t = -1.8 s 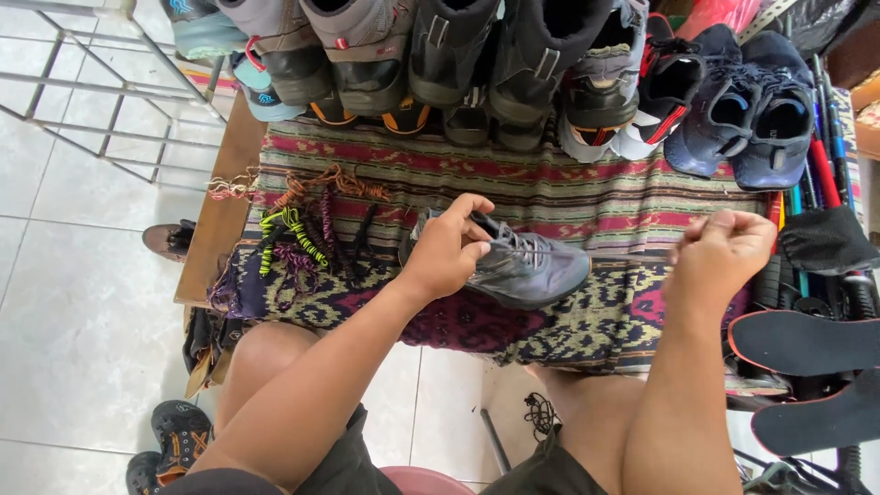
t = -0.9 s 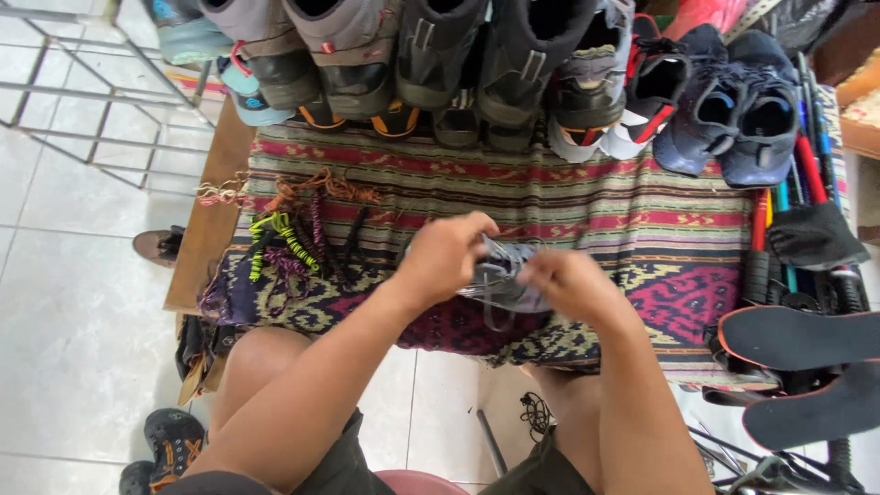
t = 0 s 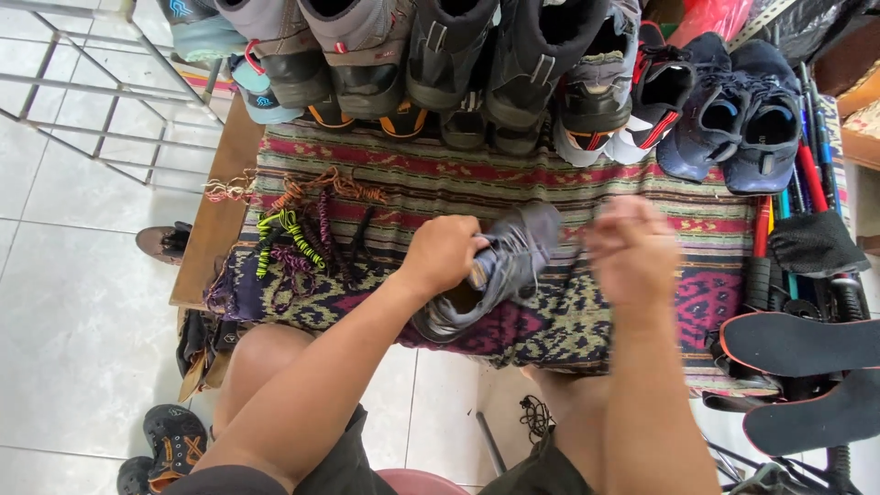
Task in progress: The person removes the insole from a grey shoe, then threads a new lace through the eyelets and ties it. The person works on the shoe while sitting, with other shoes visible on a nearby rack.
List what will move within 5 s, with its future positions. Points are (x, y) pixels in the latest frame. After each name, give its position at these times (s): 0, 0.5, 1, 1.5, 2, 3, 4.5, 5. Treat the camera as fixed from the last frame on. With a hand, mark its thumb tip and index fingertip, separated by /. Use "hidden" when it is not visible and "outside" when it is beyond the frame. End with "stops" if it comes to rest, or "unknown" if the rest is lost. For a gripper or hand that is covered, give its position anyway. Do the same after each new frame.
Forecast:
grey shoelace: (523, 252) (509, 248) (490, 239) (484, 236) (485, 241) (490, 248) (505, 237) (495, 247)
left hand: (482, 243)/(471, 241) (472, 258)/(473, 249) (465, 261)/(466, 251) (466, 260)/(467, 248) (467, 247)/(471, 250) (422, 240)/(420, 246) (478, 263)/(490, 258) (460, 282)/(473, 254)
right hand: (616, 209)/(628, 206) (598, 215)/(599, 209) (492, 245)/(488, 249) (479, 248)/(480, 257) (480, 254)/(483, 258) (516, 276)/(514, 236) (526, 286)/(537, 277) (526, 294)/(515, 261)

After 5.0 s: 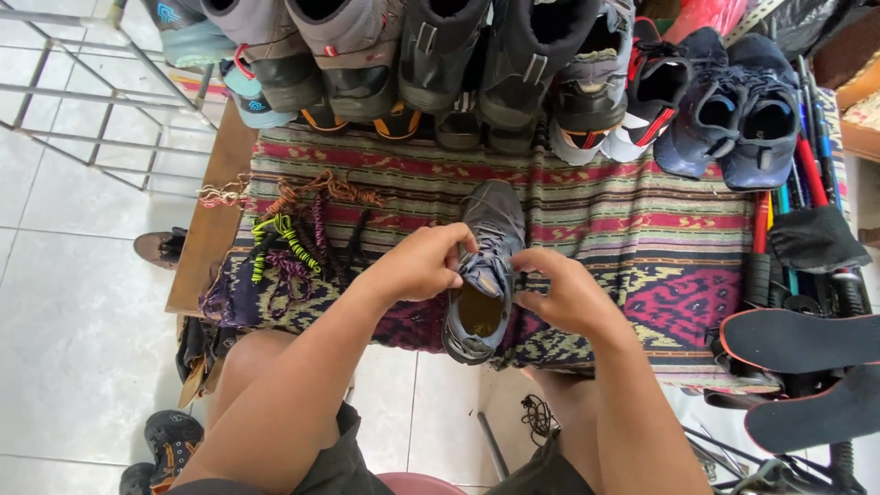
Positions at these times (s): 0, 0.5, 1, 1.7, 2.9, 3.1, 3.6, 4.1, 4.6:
left hand: (456, 285)/(468, 258) (461, 256)/(475, 248) (499, 224)/(500, 240) (498, 226)/(501, 228) (412, 237)/(406, 249) (447, 255)/(459, 237) (456, 273)/(481, 256) (471, 254)/(483, 249) (504, 254)/(507, 246)
right hand: (522, 296)/(511, 263) (540, 260)/(532, 265) (488, 275)/(489, 264) (505, 249)/(505, 231) (615, 273)/(608, 265) (585, 284)/(572, 246) (525, 282)/(525, 289) (537, 286)/(526, 293) (496, 286)/(498, 268)

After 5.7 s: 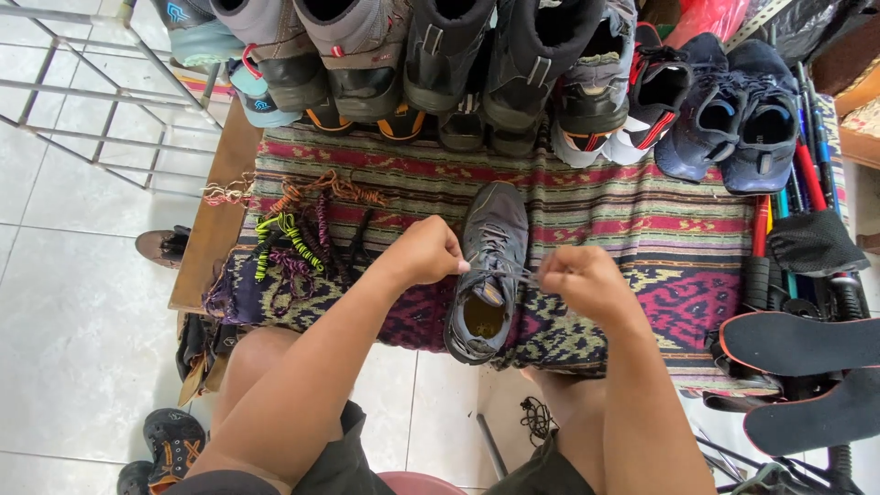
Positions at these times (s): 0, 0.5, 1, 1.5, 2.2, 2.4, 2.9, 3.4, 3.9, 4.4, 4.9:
grey shoelace: (494, 263) (494, 260) (501, 248) (491, 253) (492, 256) (492, 244) (503, 240) (496, 253) (494, 254) (496, 254) (492, 263)
left hand: (465, 265)/(462, 266) (452, 252)/(449, 258) (503, 259)/(515, 238) (455, 241)/(458, 228) (487, 237)/(488, 243) (490, 229)/(492, 234) (501, 247)/(499, 250) (500, 248)/(499, 244) (495, 249)/(505, 248) (490, 251)/(497, 254) (465, 254)/(458, 258)
right hand: (546, 284)/(553, 291) (554, 280)/(547, 282) (542, 241)/(534, 239) (537, 235)/(535, 230) (479, 276)/(484, 253) (457, 288)/(471, 270) (538, 217)/(523, 233) (501, 253)/(502, 251) (501, 265)/(503, 263) (495, 275)/(507, 266) (542, 289)/(548, 285)

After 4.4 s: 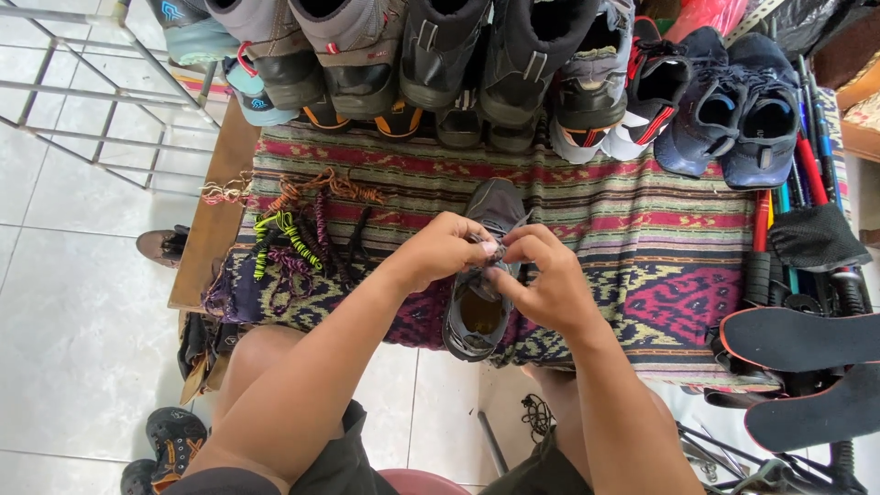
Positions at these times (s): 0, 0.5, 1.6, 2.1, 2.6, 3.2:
grey shoe: (484, 269) (484, 269) (483, 272) (486, 271) (688, 181) (645, 52)
left hand: (489, 249)/(496, 252) (464, 252)/(457, 256) (513, 271)/(486, 264) (495, 252)/(475, 254) (456, 315)/(457, 257) (452, 311)/(461, 259)
right hand: (494, 273)/(506, 263) (541, 286)/(548, 283) (513, 262)/(513, 259) (469, 358)/(496, 324) (666, 276)/(690, 249) (640, 117)/(678, 71)

